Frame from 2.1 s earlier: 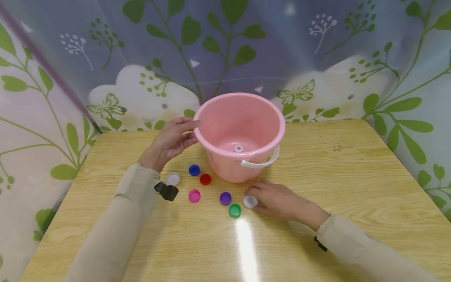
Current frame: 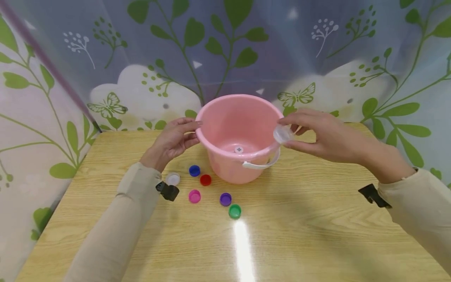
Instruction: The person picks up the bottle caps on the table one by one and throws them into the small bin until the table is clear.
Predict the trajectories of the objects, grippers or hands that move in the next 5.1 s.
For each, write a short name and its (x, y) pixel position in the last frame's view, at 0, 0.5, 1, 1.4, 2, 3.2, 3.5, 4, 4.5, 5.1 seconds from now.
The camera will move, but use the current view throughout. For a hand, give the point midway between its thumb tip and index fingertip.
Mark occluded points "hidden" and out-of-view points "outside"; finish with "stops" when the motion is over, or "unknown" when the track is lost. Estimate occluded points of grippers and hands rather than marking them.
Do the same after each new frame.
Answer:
white bottle cap: (283, 134) (269, 118) (260, 117) (260, 118) hidden hidden hidden hidden hidden hidden
left hand: (202, 124) (202, 123) (202, 123) (203, 123) (202, 123) (202, 123) (203, 123) (204, 124) (200, 124) (179, 151)
right hand: (280, 137) (266, 120) (257, 120) (257, 121) (269, 109) (272, 117) stops

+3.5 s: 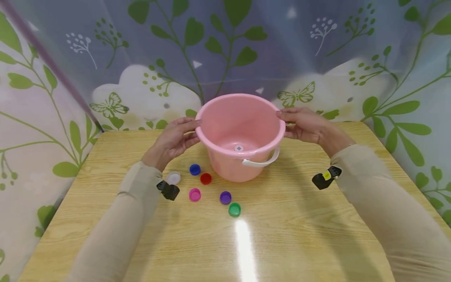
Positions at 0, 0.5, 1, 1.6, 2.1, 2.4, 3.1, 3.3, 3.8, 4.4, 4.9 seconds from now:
white bottle cap: (173, 179) (173, 179) (173, 179) (173, 179) (173, 179) (175, 179) (175, 178) (175, 178) (171, 170) (180, 115) (209, 114)
left hand: (202, 122) (203, 123) (200, 123) (179, 150) (181, 172) (181, 178) (180, 177) (180, 177) (177, 168) (186, 120) (214, 116)

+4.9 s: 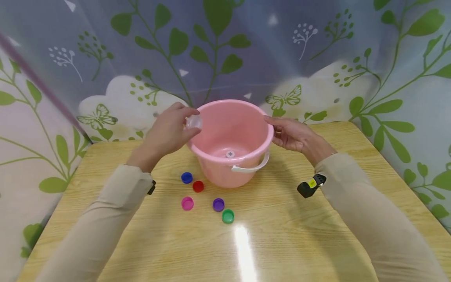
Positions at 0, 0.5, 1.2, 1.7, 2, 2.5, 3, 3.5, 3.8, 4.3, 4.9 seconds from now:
blue bottle cap: (187, 178) (187, 178) (187, 178) (187, 178) (187, 178) (187, 178) (186, 175) (186, 176) (186, 176) (179, 166) (162, 132)
left hand: (202, 123) (207, 127) (206, 127) (180, 130) (182, 153) (191, 173) (191, 175) (191, 175) (192, 175) (185, 165) (170, 132)

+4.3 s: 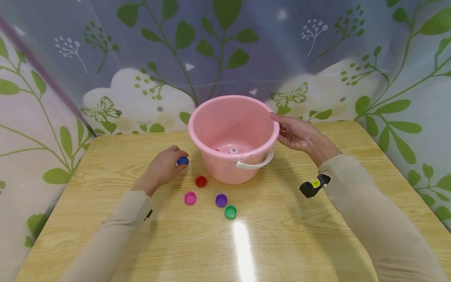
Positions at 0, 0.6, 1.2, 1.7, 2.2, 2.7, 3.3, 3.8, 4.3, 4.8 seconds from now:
blue bottle cap: (183, 161) (167, 127) (192, 111) (207, 123) (210, 130) hidden hidden hidden hidden hidden
left hand: (189, 160) (175, 127) (198, 113) (213, 124) (215, 129) (199, 119) (187, 160) (204, 178) stops

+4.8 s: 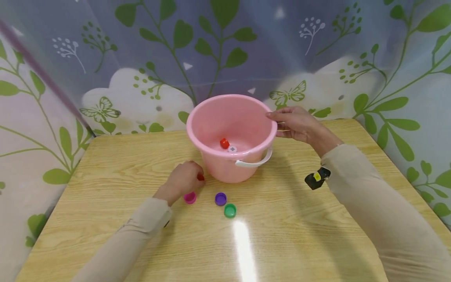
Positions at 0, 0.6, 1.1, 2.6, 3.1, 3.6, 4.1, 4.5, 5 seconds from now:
red bottle cap: (200, 177) (197, 176) (171, 149) (215, 143) hidden hidden hidden hidden hidden
left hand: (202, 180) (197, 178) (176, 149) (221, 130) (188, 124) (190, 173) (193, 193) stops

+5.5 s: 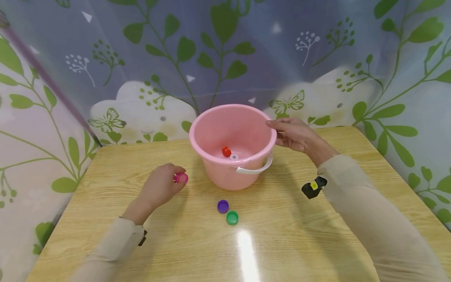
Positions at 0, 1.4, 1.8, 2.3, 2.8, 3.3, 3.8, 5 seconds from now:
pink bottle cap: (181, 179) (209, 128) (212, 136) hidden hidden hidden hidden hidden
purple bottle cap: (223, 206) (223, 206) (223, 206) (223, 206) (223, 206) (223, 206) (223, 207) (214, 197)
left hand: (188, 175) (215, 129) (216, 135) (208, 129) (189, 150) (219, 191) (227, 206) (221, 198)

